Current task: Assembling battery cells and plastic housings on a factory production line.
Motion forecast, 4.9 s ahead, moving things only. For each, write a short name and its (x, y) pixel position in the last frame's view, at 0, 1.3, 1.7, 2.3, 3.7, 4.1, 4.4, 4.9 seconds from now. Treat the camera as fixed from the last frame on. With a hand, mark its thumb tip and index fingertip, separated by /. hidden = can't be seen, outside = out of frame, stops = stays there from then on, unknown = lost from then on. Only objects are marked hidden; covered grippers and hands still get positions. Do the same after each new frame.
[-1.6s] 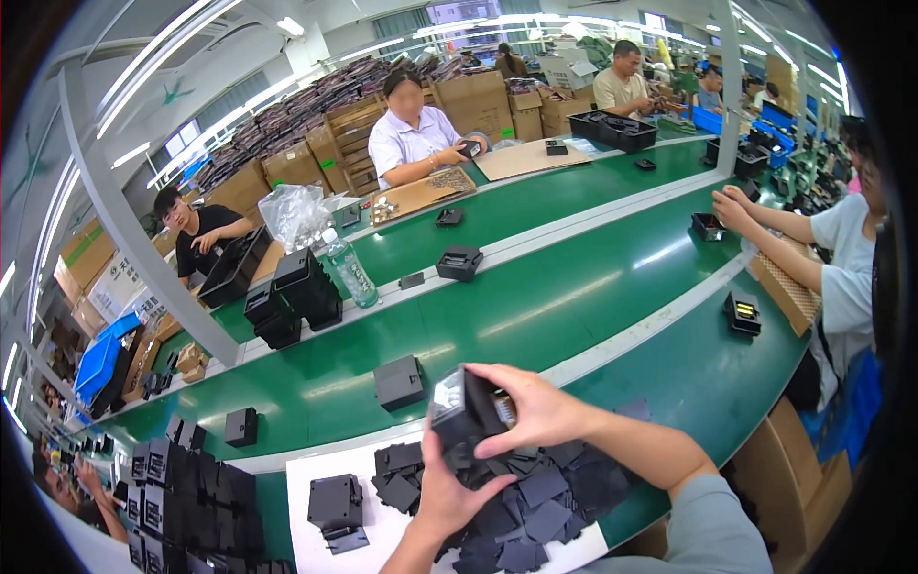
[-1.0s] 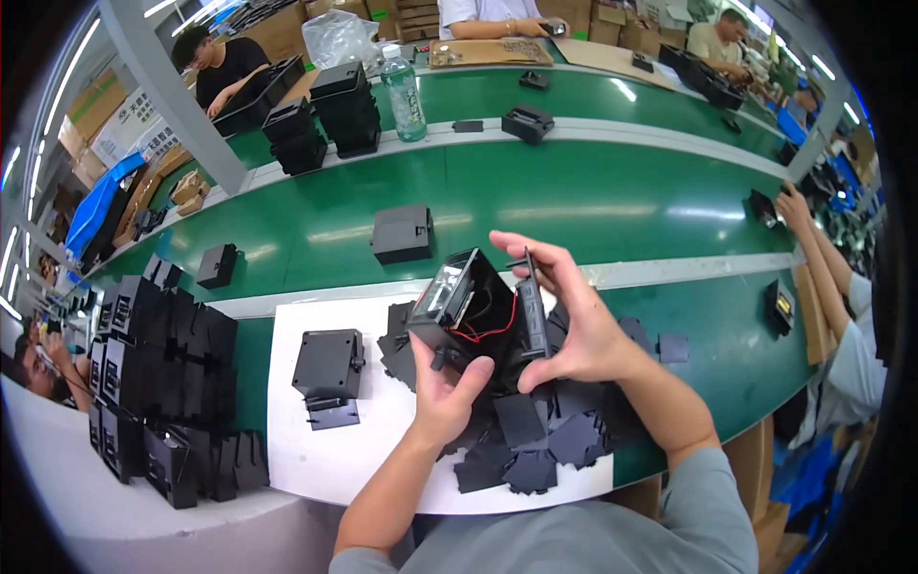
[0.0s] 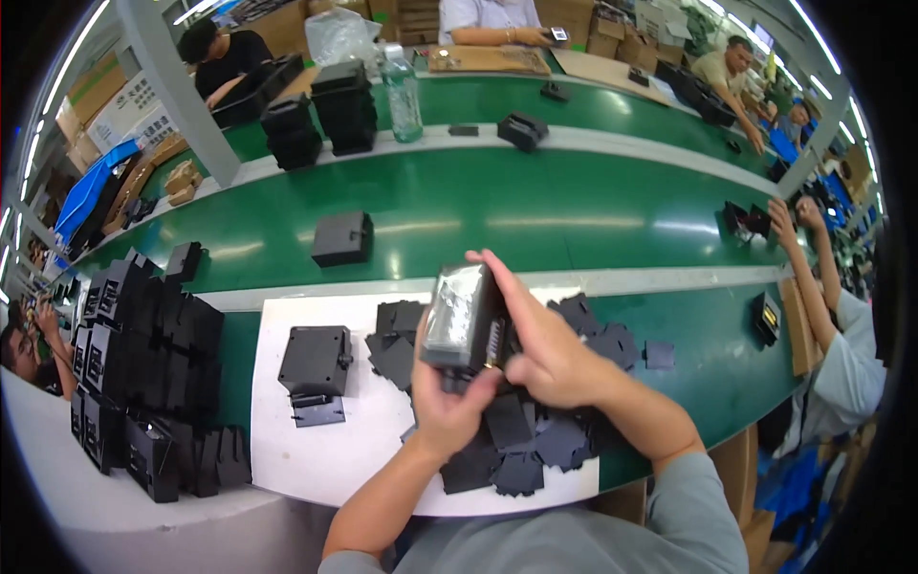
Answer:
black plastic lamp housing: (466, 321) (476, 298) (455, 281) (474, 288) (484, 281) (451, 305) (479, 298) (500, 301)
flat black battery cover: hidden hidden (497, 321) (478, 331) hidden hidden hidden hidden
left hand: (496, 378)/(446, 312) (399, 337)/(400, 332) (423, 335)/(411, 322) (439, 333)/(427, 316) (446, 340)/(422, 315) (448, 343)/(423, 315) (448, 351)/(437, 318) (476, 362)/(450, 327)
right hand: (483, 388)/(490, 251) (560, 366)/(545, 344) (531, 351)/(515, 320) (509, 349)/(490, 324) (503, 353)/(501, 269) (503, 374)/(490, 280) (509, 361)/(490, 281) (498, 353)/(474, 284)

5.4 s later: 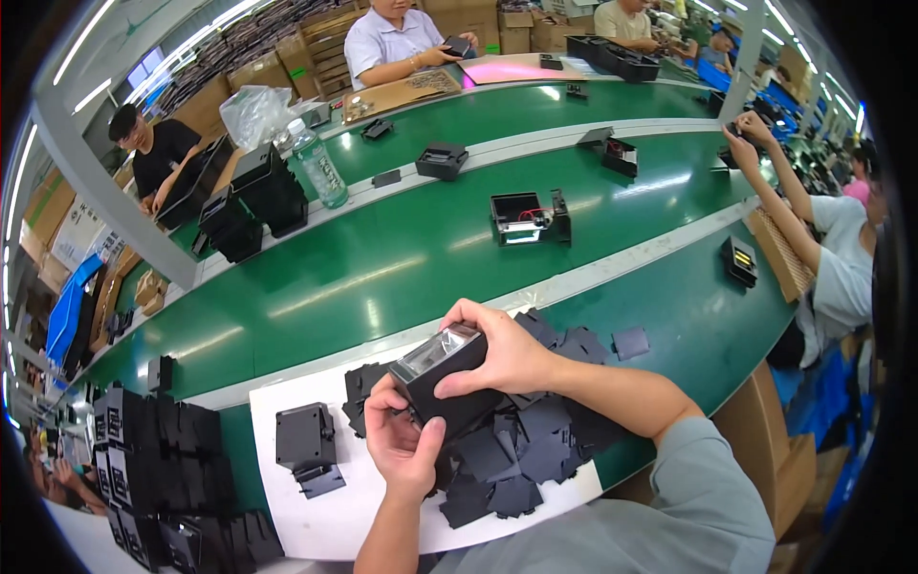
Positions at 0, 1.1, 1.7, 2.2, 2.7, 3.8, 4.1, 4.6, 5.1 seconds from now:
black plastic lamp housing: (445, 376) (372, 283) (156, 381) stops
black plastic lamp housing: (525, 218) (468, 236) (406, 276) (365, 360) (367, 384) (407, 386) (408, 387) (405, 376) (398, 315)
black plastic lamp housing: (615, 154) (615, 154) (615, 154) (615, 154) (615, 154) (615, 154) (615, 154) (615, 154) (431, 206)
flat black battery cover: hidden hidden hidden hidden hidden (527, 339) (476, 337) (425, 385) hidden
left hand: (441, 424)/(403, 405) (354, 294)/(337, 291) (401, 380)/(371, 345) (393, 401)/(342, 368) (411, 409)/(364, 371) (359, 407)/(361, 407) (362, 402)/(359, 398) (408, 406)/(375, 385) (381, 336)/(358, 322)
right hand: (442, 387)/(447, 339) (463, 248)/(440, 201) (431, 285)/(402, 252) (430, 404)/(387, 304) (428, 416)/(397, 319) (546, 336)/(522, 323) (504, 343)/(484, 327) (455, 413)/(431, 404) (422, 215)/(434, 192)

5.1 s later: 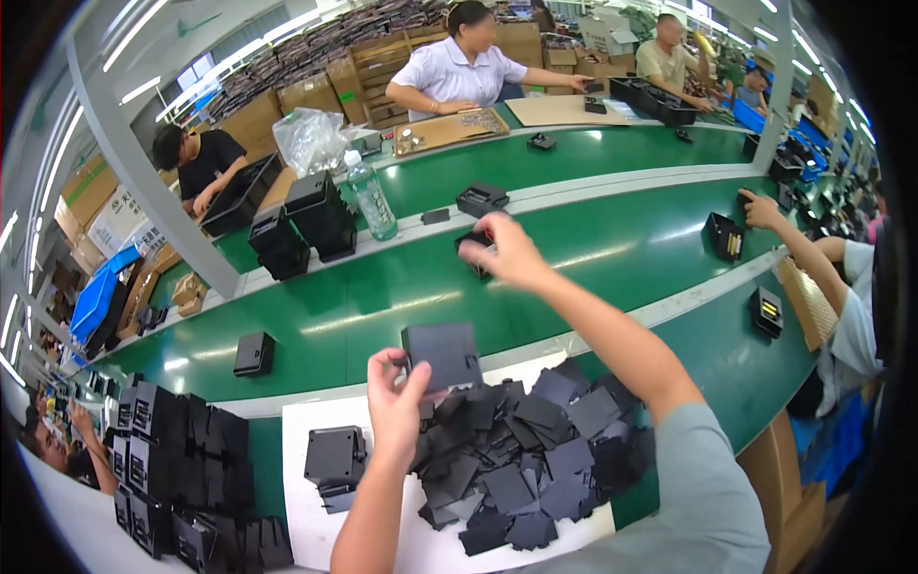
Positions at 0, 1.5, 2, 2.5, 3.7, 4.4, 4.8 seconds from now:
black plastic lamp housing: (442, 356) (206, 371) stops
black plastic lamp housing: (476, 251) (417, 388) (430, 411) (452, 428) (448, 431) (443, 429) (454, 422)
left hand: (422, 372)/(401, 357) (435, 421)/(368, 382) (427, 449)/(403, 389) (451, 442)/(439, 403) (461, 459)/(428, 409) (452, 447)/(411, 401) (444, 458)/(416, 418)
right hand: (468, 260)/(480, 237) (425, 350)/(426, 336) (482, 454)/(451, 369) (483, 445)/(439, 403) (462, 441)/(433, 407) (478, 462)/(430, 398) (453, 443)/(454, 364)

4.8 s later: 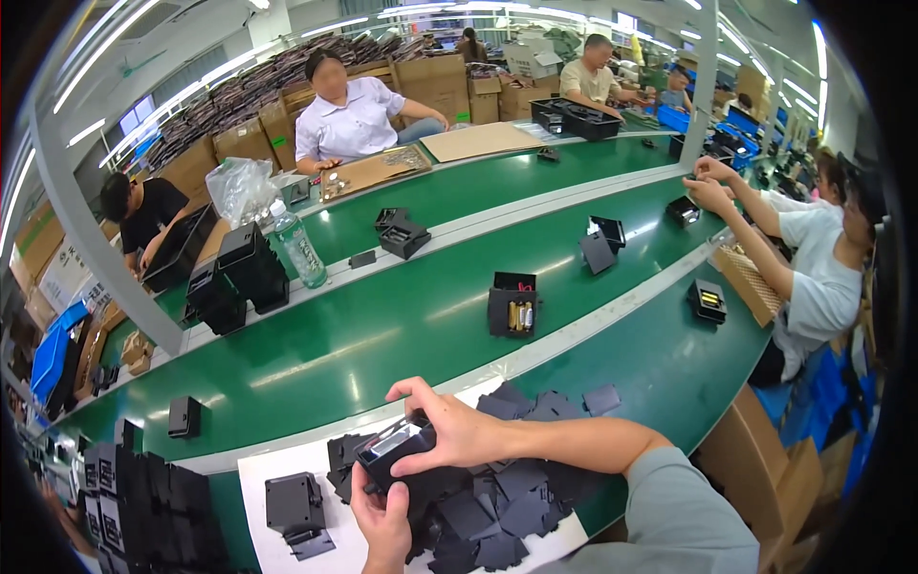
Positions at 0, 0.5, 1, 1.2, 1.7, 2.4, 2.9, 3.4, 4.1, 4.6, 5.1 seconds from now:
black plastic lamp housing: (397, 449) (376, 451) (383, 459) (360, 455) (349, 411) (316, 361) (155, 429) stops
black plastic lamp housing: (512, 304) (512, 304) (512, 304) (512, 304) (512, 304) (400, 334) (334, 415) (355, 443) (367, 436) (380, 440) (402, 435)
flat black battery cover: hidden hidden (462, 429) (394, 451) hidden hidden hidden hidden hidden hidden hidden
flat black battery cover: hidden hidden hidden hidden hidden hidden hidden hidden hidden (498, 474) (408, 449)
left hand: (397, 485)/(365, 451) (331, 465)/(338, 467) (331, 472)/(336, 474) (335, 462)/(341, 462) (324, 416)/(322, 417) (324, 373)/(312, 367) (338, 429)/(335, 406) (408, 466)/(357, 429) (353, 453)/(347, 439) (342, 460)/(342, 459) (382, 459)/(362, 454)
right hand: (401, 469)/(390, 393) (467, 454)/(453, 416) (486, 456)/(478, 442) (438, 461)/(422, 459) (479, 448)/(455, 428) (402, 349)/(389, 305) (394, 424)/(362, 348) (405, 477)/(351, 389) (508, 498)/(492, 455) (513, 472)/(502, 456) (440, 469)/(421, 460)

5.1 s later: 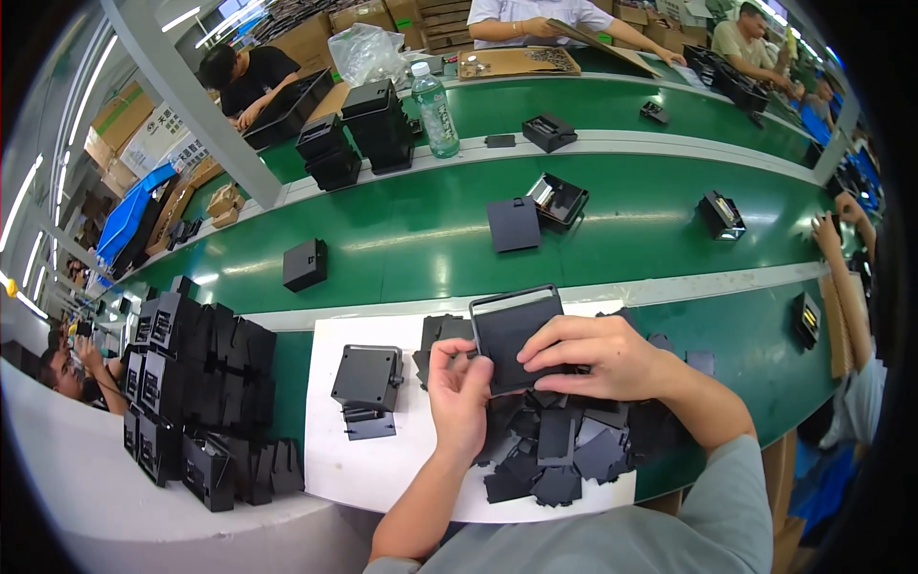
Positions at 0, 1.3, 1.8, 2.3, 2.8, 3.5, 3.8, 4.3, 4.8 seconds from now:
black plastic lamp housing: (518, 339) (549, 214) stops
black plastic lamp housing: (539, 212) (456, 211) (450, 204) (474, 302) (490, 330) (518, 351) (488, 328) (482, 235) (356, 259)
black plastic lamp housing: (720, 215) (720, 215) (720, 215) (720, 215) (720, 215) (720, 215) (720, 215) (570, 218) (576, 301)
left hand: (485, 359)/(463, 347) (432, 222)/(429, 214) (425, 264)/(417, 256) (449, 344)/(442, 293) (490, 369)/(455, 319) (453, 363)/(455, 369) (433, 309)/(448, 314) (463, 232)/(447, 236) (562, 345)/(529, 271)
right hand: (546, 388)/(534, 372) (462, 248)/(453, 187) (450, 238)/(465, 189) (499, 372)/(505, 241) (509, 396)/(508, 286) (517, 388)/(531, 308) (534, 341)/(518, 255) (550, 229)/(548, 188) (572, 269)/(569, 224)

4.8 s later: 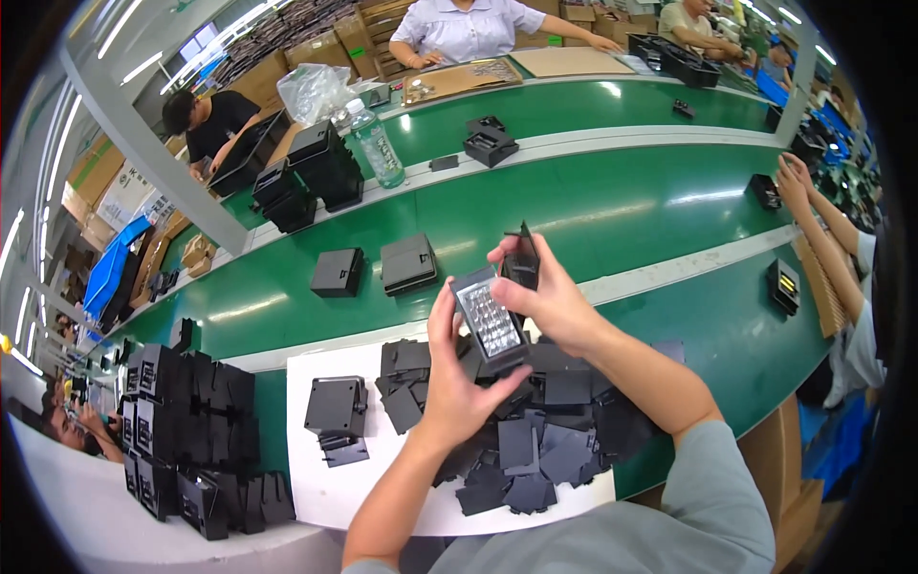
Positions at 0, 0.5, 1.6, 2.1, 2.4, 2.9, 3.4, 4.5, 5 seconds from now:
black plastic lamp housing: (492, 316) (445, 309) (450, 334) (444, 358) (450, 374) (445, 370) (448, 363) (474, 238) (419, 261)
black plastic lamp housing: (336, 405) (336, 405) (336, 405) (336, 405) (336, 405) (336, 405) (336, 405) (339, 399) (301, 404)
black housing back panel: (346, 451) (346, 451) (346, 451) (346, 451) (346, 451) (346, 451) (346, 451) hidden (336, 432)
flat black battery cover: hidden hidden hidden hidden (505, 430) (470, 395) (452, 382) hidden hidden
left hand: (505, 357)/(457, 291) (455, 345)/(411, 313) (447, 369)/(412, 324) (420, 374)/(405, 343) (407, 378)/(410, 366) (401, 392)/(404, 388) (447, 386)/(411, 364) (359, 425)/(318, 398) (317, 424)/(300, 410)
right hand: (496, 284)/(498, 238) (481, 344)/(471, 263) (473, 393)/(463, 272) (522, 431)/(501, 377) (523, 438)/(503, 415) (500, 390)/(490, 376) (473, 379)/(463, 361) (463, 233)/(472, 201) (378, 429)/(353, 406)

